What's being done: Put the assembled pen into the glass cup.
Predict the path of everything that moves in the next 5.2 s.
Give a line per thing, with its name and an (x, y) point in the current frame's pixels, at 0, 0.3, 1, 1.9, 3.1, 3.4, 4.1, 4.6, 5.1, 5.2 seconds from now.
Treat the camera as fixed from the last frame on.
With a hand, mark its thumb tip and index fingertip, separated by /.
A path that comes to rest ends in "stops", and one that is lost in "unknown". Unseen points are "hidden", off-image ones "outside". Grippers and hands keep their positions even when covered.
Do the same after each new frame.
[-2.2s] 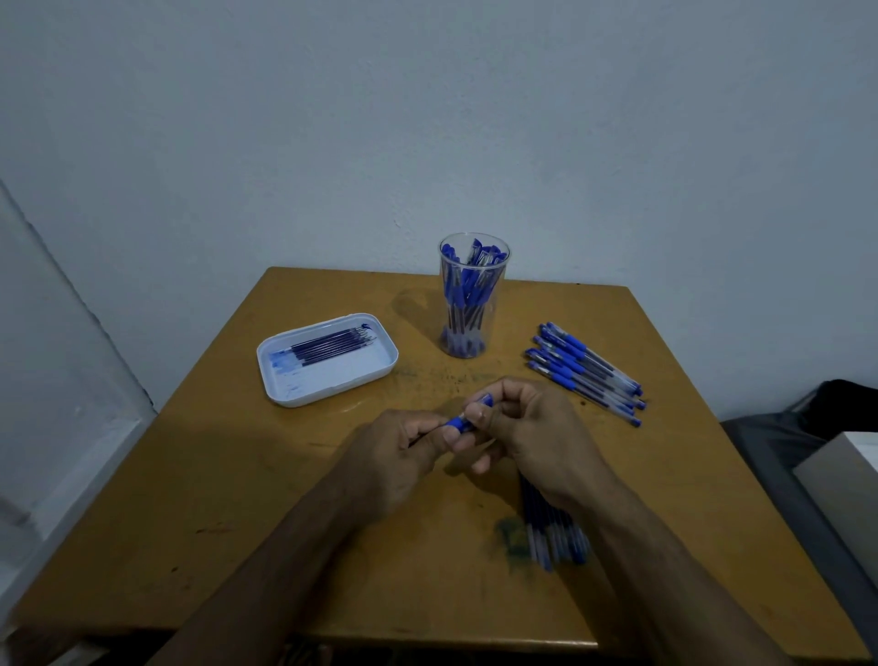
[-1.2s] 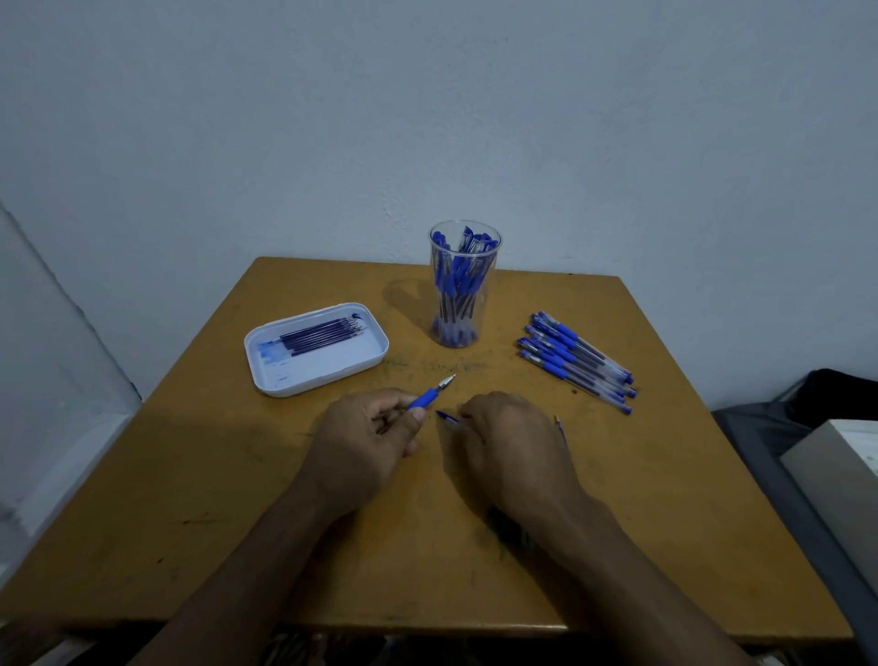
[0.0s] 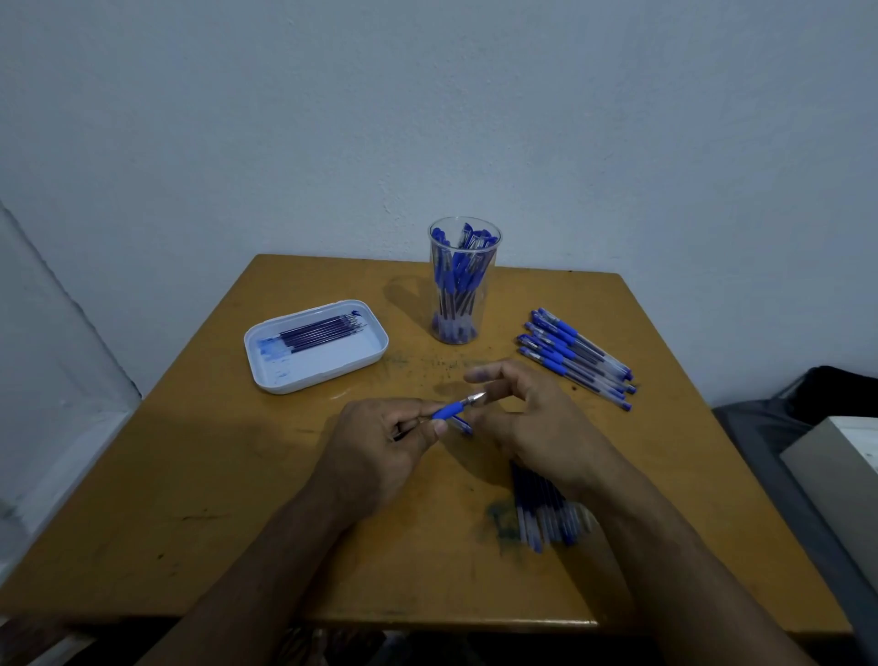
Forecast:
blue gel pen with clear barrel: (436, 416) (438, 414) (428, 396) (427, 388) (430, 396) (434, 398) (434, 399) (337, 349) (168, 325) (169, 324)
small metal pen tip cone: (475, 398) (476, 393) (495, 366) hidden (454, 445) stops
thin blue ink refill: hidden hidden hidden hidden (571, 450) (586, 467) (574, 475) hidden hidden hidden
left hand: (442, 420)/(453, 400) (445, 416)/(458, 397) (430, 400)/(439, 394) (425, 394)/(440, 385) (432, 397)/(442, 401) (433, 399)/(442, 403) (433, 400)/(442, 402) (336, 351)/(352, 350) (166, 322)/(187, 329) (168, 321)/(188, 329)
right hand: (463, 405)/(464, 388) (471, 400)/(466, 379) (495, 364)/(493, 366) (459, 429)/(453, 421) (566, 415)/(553, 424) (581, 441)/(570, 455) (575, 441)/(562, 436) (453, 399)/(447, 382) (305, 390)/(298, 377) (308, 386)/(299, 375)

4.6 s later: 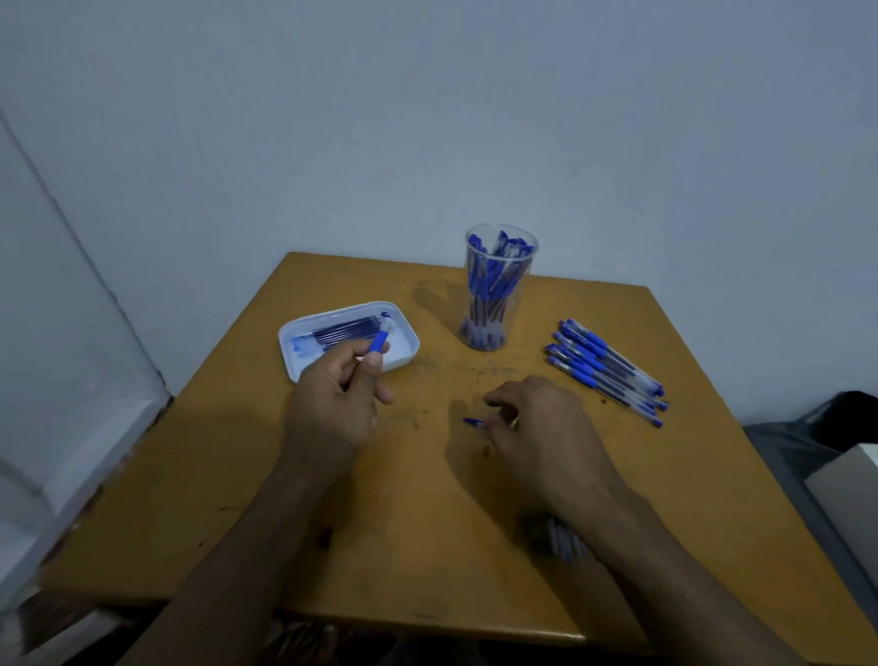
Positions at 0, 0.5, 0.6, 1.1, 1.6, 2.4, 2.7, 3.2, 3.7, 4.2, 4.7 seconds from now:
blue gel pen with clear barrel: (373, 349) (210, 318) (211, 317) (236, 320) (293, 319) (469, 398) (474, 404) (474, 405) (478, 406) (478, 409) (438, 377)
thin blue ink refill: hidden (343, 375) (341, 376) (347, 376) (416, 364) (573, 348) (570, 349) (567, 349) (540, 366) (502, 393) hidden
left hand: (373, 351)/(387, 351) (209, 315)/(228, 323) (211, 314)/(229, 323) (234, 316)/(252, 322) (291, 320)/(305, 319) (466, 403)/(479, 401) (476, 408)/(489, 405) (474, 410)/(486, 405) (478, 411)/(487, 401) (478, 414)/(491, 406) (438, 377)/(455, 377)
right hand: (485, 404)/(478, 387) (336, 388)/(328, 374) (339, 384)/(330, 373) (346, 377)/(337, 370) (383, 346)/(380, 339) (542, 366)/(526, 358) (540, 366)/(525, 363) (540, 368)/(526, 363) (525, 376)/(512, 360) (514, 380)/(508, 385) (478, 432)/(478, 420)

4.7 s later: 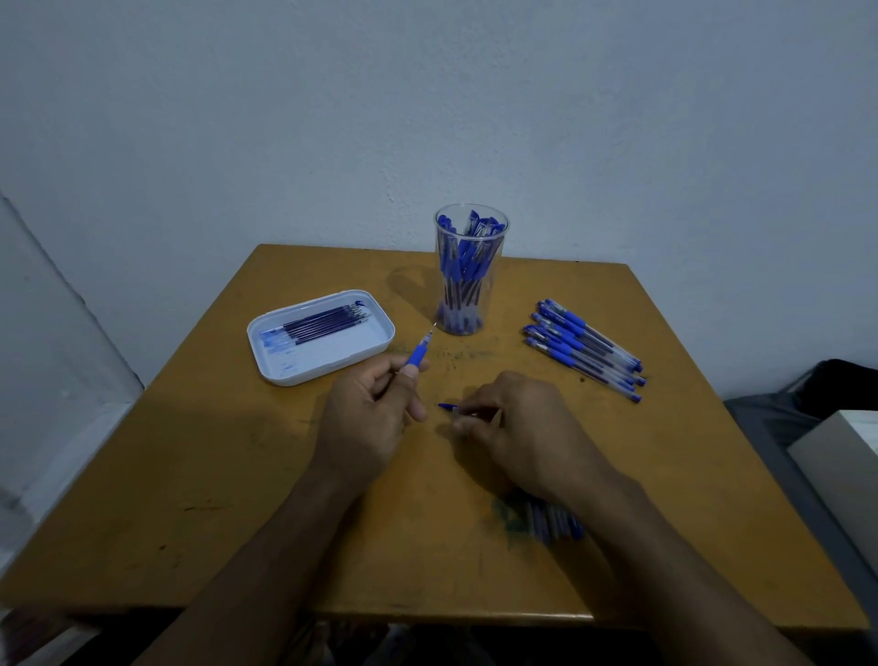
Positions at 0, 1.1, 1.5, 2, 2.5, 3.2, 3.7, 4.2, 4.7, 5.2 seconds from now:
blue gel pen with clear barrel: (410, 364) (448, 398) (450, 401) (450, 401) (453, 403) (417, 370) (423, 376) (445, 387) (456, 385) (456, 395)
clear pen cap with blue clip: (456, 408) (456, 408) (456, 408) (456, 408) (456, 408) (458, 411) (476, 377) (513, 339) (487, 356) (481, 372)
small metal pen tip cone: hidden (475, 382) (478, 382) (475, 385) (479, 388) (446, 342) (452, 350) (476, 363) hidden hidden
left hand: (411, 363)/(428, 362) (450, 401)/(461, 399) (451, 403)/(463, 401) (451, 405)/(463, 401) (453, 410)/(464, 393) (423, 377)/(421, 351) (428, 384)/(431, 355) (448, 394)/(458, 367) (453, 396)/(457, 363) (444, 407)/(459, 378)
right hand: (454, 418)/(454, 406) (482, 369)/(480, 383) (487, 373)/(484, 386) (482, 368)/(479, 376) (485, 379)/(482, 384) (468, 393)/(474, 383) (469, 381)/(471, 373) (508, 340)/(522, 326) (491, 359)/(502, 341) (487, 377)/(496, 362)

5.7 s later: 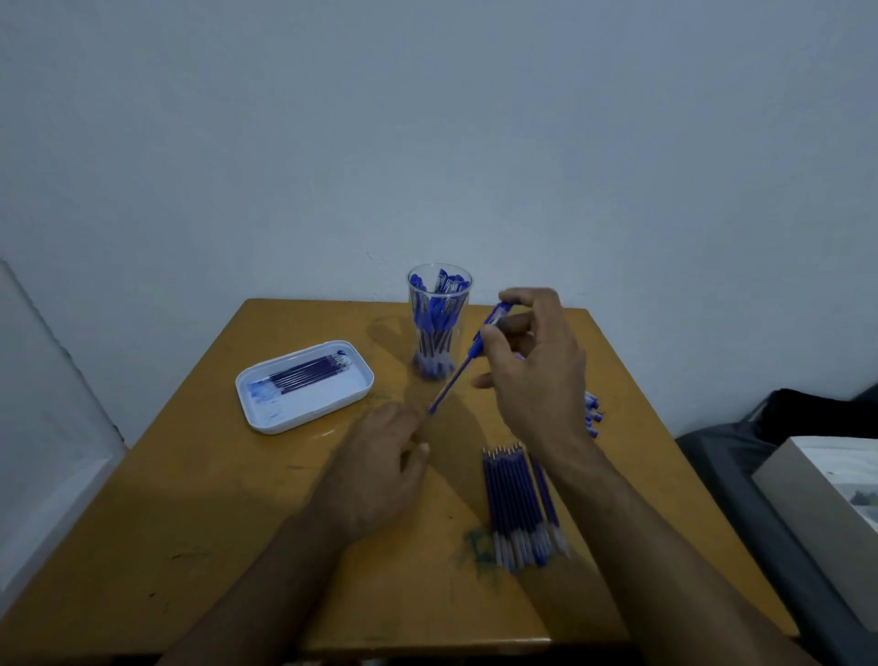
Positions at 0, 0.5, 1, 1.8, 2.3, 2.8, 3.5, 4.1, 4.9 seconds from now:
blue gel pen with clear barrel: (471, 356) (456, 230) (437, 309) hidden hidden hidden hidden hidden hidden
clear pen cap with blue clip: (495, 317) (471, 184) hidden hidden hidden hidden hidden hidden hidden
blue gel pen with clear barrel: hidden hidden hidden hidden hidden (522, 381) (431, 459) (425, 456) (403, 434)
clear pen cap with blue clip: hidden hidden hidden hidden hidden (501, 364) (452, 426) (449, 432) (433, 451)
left hand: (428, 441)/(431, 399) (434, 426)/(433, 394) (433, 426)/(431, 392) (434, 424)/(433, 392) (434, 424)/(433, 392) (435, 425)/(433, 391) (425, 446)/(437, 473) (428, 451)/(439, 474) (404, 439)/(415, 428)
right hand: (490, 323)/(502, 298) (475, 201)/(474, 173) (445, 277)/(441, 283) (534, 379)/(536, 387) (519, 392)/(524, 391) (509, 381)/(516, 365) (434, 426)/(441, 429) (447, 423)/(446, 433) (439, 450)/(435, 449)

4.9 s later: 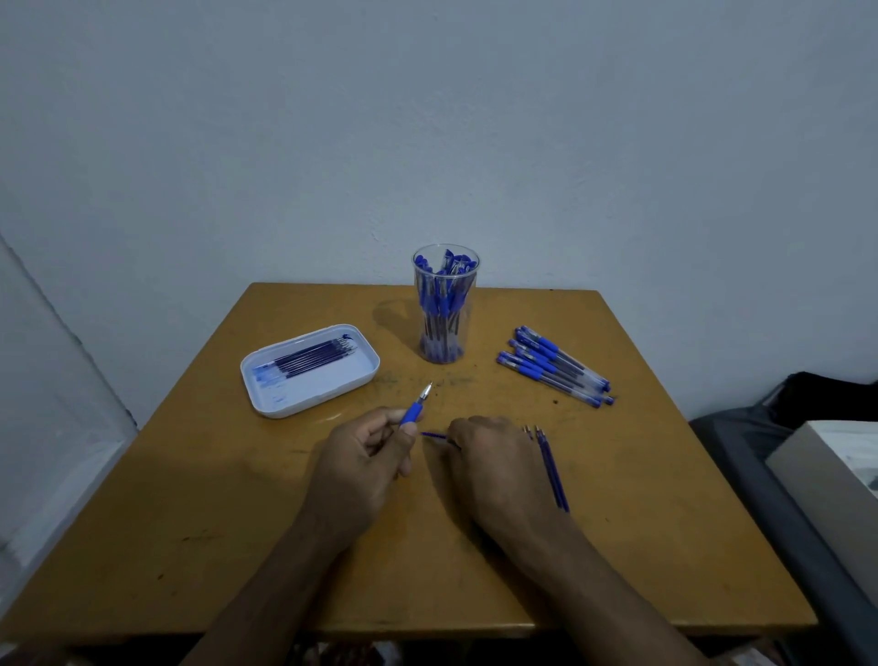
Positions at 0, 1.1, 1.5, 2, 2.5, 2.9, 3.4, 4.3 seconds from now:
blue gel pen with clear barrel: (409, 419) (426, 441) (425, 436) (426, 436) (400, 408) (402, 410) (409, 414) (419, 425)
small metal pen tip cone: (427, 391) (449, 423) (455, 413) (450, 418) (436, 451) (437, 453) stops
left hand: (410, 424)/(422, 413) (428, 445)/(438, 439) (426, 442)/(436, 439) (428, 442)/(435, 439) (400, 413)/(414, 410) (403, 414)/(415, 414) (405, 422)/(419, 425) (405, 428)/(418, 442)
right hand: (446, 435)/(442, 434) (448, 407)/(452, 422) (455, 420)/(444, 406) (453, 405)/(454, 413) (432, 438)/(430, 431) (426, 450)/(427, 439) (433, 405)/(420, 412) (518, 352)/(502, 349)

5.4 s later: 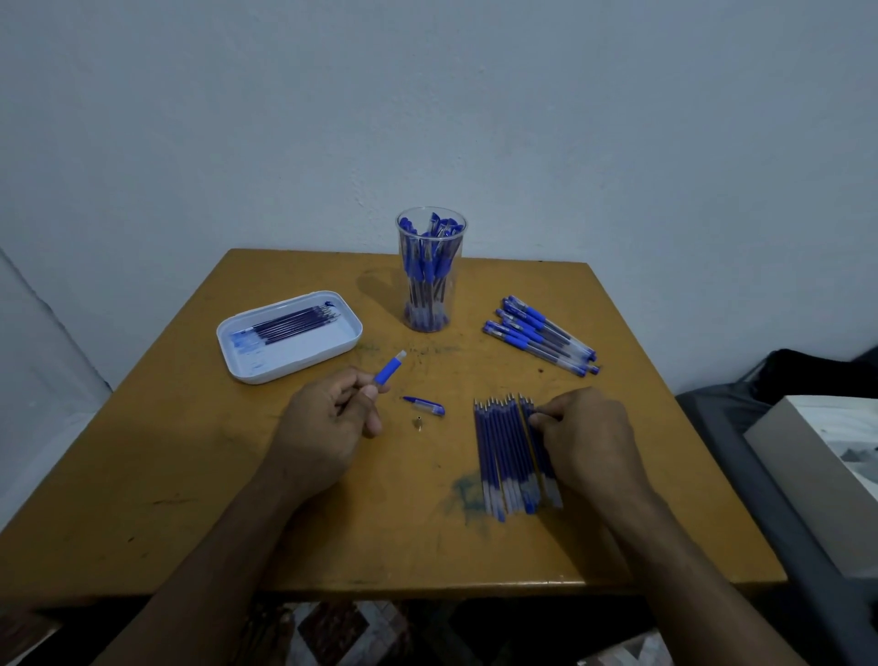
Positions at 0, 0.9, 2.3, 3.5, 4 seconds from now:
blue gel pen with clear barrel: (383, 375) (332, 347) (181, 314) (416, 384) (420, 386)
thin blue ink refill: hidden hidden (281, 314) (500, 319) (472, 344)
left hand: (371, 385)/(388, 389) (326, 360)/(339, 355) (188, 325)/(187, 319) (409, 395)/(421, 382) (412, 396)/(424, 378)
right hand: (536, 406)/(533, 418) (470, 395)/(475, 374) (289, 310)/(283, 305) (496, 317)/(479, 328) (467, 339)/(458, 350)

